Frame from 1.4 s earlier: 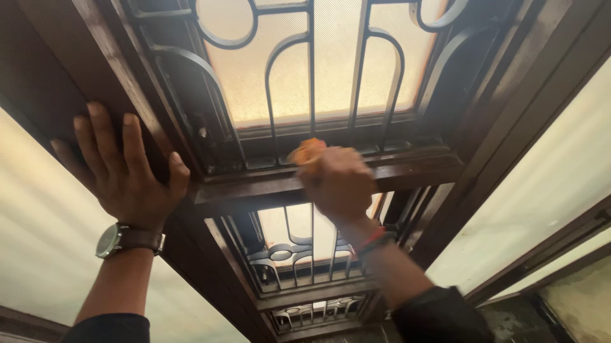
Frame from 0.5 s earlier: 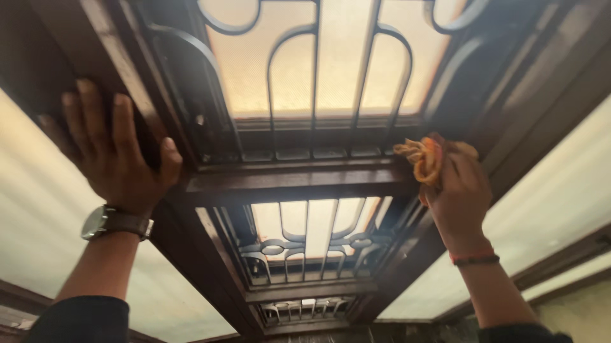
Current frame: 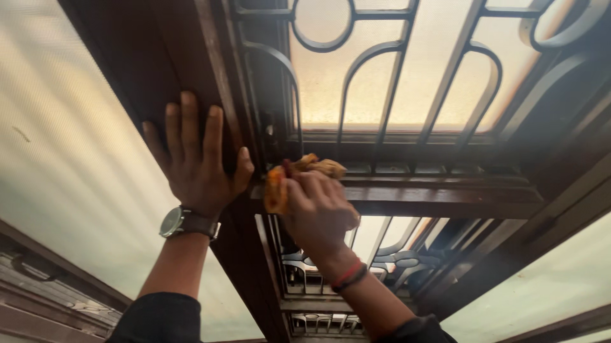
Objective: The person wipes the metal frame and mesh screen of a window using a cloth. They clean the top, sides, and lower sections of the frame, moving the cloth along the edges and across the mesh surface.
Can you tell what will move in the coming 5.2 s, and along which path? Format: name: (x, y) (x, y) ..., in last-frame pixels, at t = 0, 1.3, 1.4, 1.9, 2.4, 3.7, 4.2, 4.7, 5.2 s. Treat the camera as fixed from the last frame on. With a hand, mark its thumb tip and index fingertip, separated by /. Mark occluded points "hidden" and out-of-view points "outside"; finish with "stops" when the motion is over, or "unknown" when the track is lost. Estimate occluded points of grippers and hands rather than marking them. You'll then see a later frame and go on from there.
orange cleaning cloth: (294, 178) (351, 182) (398, 187) (325, 189) (399, 188) (273, 191) (300, 197) (379, 199) (317, 199)
left hand: (239, 146)/(215, 110) (373, 205)/(358, 183) (416, 214)/(405, 192) (338, 206)/(318, 200) (427, 211)/(408, 186) (292, 205)/(279, 190) (317, 206)/(292, 195) (391, 202)/(362, 196) (333, 197)/(298, 199)
right hand: (283, 191)/(288, 182) (474, 138)/(486, 135) (470, 144)/(478, 145) (471, 145)/(472, 152) (479, 148)/(477, 149) (476, 143)/(479, 142) (467, 137)/(468, 135) (470, 128)/(472, 126) (478, 126)/(480, 123)

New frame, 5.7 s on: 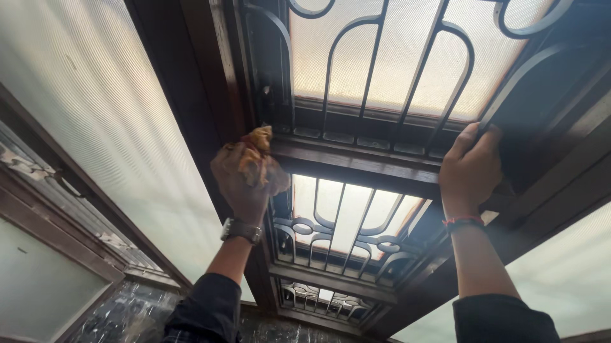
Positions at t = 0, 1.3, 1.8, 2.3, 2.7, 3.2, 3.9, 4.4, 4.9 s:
orange cleaning cloth: (258, 160) (334, 182) (367, 190) (289, 173) (384, 201) (276, 166) (267, 164) (392, 198) (275, 168)
left hand: (268, 158)/(240, 146) (342, 197)/(342, 179) (380, 201)/(378, 182) (299, 191)/(300, 168) (393, 212)/(398, 192) (282, 181)/(283, 158) (271, 175)/(273, 157) (392, 201)/(395, 187) (286, 180)/(279, 161)
right hand: (474, 126)/(476, 130) (478, 141)/(473, 151) (480, 141)/(481, 151) (477, 144)/(486, 147) (472, 141)/(466, 153) (475, 140)/(471, 151) (468, 134)/(473, 142) (476, 133)/(470, 145) (463, 138)/(470, 144)

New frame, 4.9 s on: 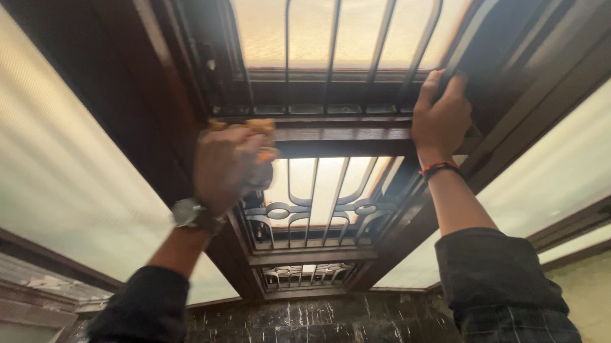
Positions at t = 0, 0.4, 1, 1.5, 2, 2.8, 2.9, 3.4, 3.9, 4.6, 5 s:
orange cleaning cloth: (256, 145) (352, 149) (323, 146) (342, 147) (317, 144) (300, 138) (341, 138) (299, 137) (343, 135) (285, 146) (309, 160)
left hand: (270, 155)/(260, 136) (357, 155)/(354, 139) (338, 151)/(324, 135) (349, 153)/(342, 136) (325, 155)/(314, 137) (312, 148)/(299, 133) (352, 150)/(339, 134) (313, 146)/(296, 133) (352, 147)/(337, 128) (299, 157)/(281, 145) (311, 171)/(303, 160)
right hand: (435, 73)/(439, 79) (434, 72)/(438, 81) (441, 76)/(444, 76) (442, 83)/(440, 85) (426, 82)/(425, 83) (422, 78)/(428, 75) (417, 79)/(424, 75) (421, 76)/(435, 71) (426, 83)/(437, 81) (363, 105)/(398, 82) (380, 95)/(408, 80)

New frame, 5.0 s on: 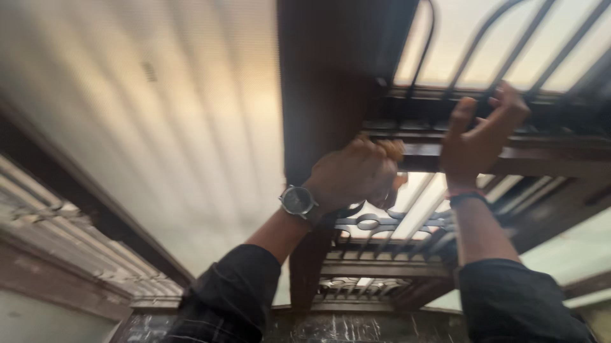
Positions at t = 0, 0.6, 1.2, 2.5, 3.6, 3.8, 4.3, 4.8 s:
orange cleaning cloth: (389, 167) (288, 173) (279, 244) outside outside outside (57, 229) outside
wood-framed frosted window shutter: (43, 317) (43, 317) (43, 317) outside outside outside outside outside
left hand: (390, 178)/(381, 167) (305, 187)/(295, 161) (283, 214)/(283, 199) outside outside outside outside (62, 236)/(56, 202)
right hand: (469, 101)/(501, 85) (473, 125)/(510, 92) (281, 239)/(259, 212) outside outside outside (57, 232)/(72, 218) outside

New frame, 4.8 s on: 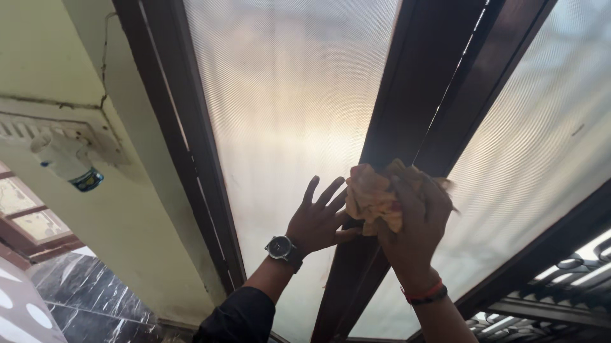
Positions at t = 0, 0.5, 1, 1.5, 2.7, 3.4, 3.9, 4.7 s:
orange cleaning cloth: (387, 197) (398, 175) (395, 174) (399, 125) (347, 132) (289, 114) (275, 120) (319, 160)
wood-framed frosted window shutter: (286, 152) (285, 130) (286, 137) (283, 162) stops
left hand: (361, 233)/(361, 201) (361, 221)/(365, 190) (371, 217)/(371, 190) (363, 216)/(371, 188) (247, 151)/(232, 123) (235, 151)/(223, 122) (233, 149)/(224, 121) (220, 143)/(205, 117)
right hand: (373, 200)/(394, 178) (371, 183)/(384, 157) (373, 173)/(392, 156) (376, 119)/(397, 101) (333, 133)/(341, 103) (279, 107)/(287, 100) (242, 133)/(270, 104) (316, 167)/(312, 155)

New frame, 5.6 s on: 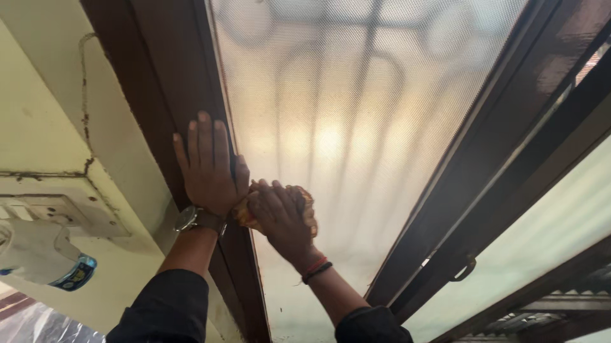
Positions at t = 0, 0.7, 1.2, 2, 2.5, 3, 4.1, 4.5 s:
orange cleaning cloth: (277, 208) (267, 217) (390, 202) (321, 188) (374, 150) (387, 164) (396, 127) (375, 154)
left hand: (235, 154)/(217, 123) (236, 163)/(225, 132) (238, 161)/(229, 130) (235, 161)/(222, 131) (236, 160)/(222, 131) (239, 160)/(225, 132) (240, 166)/(226, 139) (236, 168)/(221, 140)
right hand: (262, 214)/(261, 201) (250, 220)/(258, 199) (363, 193)/(407, 188) (300, 183)/(318, 174) (339, 148)/(379, 137) (349, 157)/(377, 137) (353, 127)/(385, 99) (345, 144)/(335, 146)

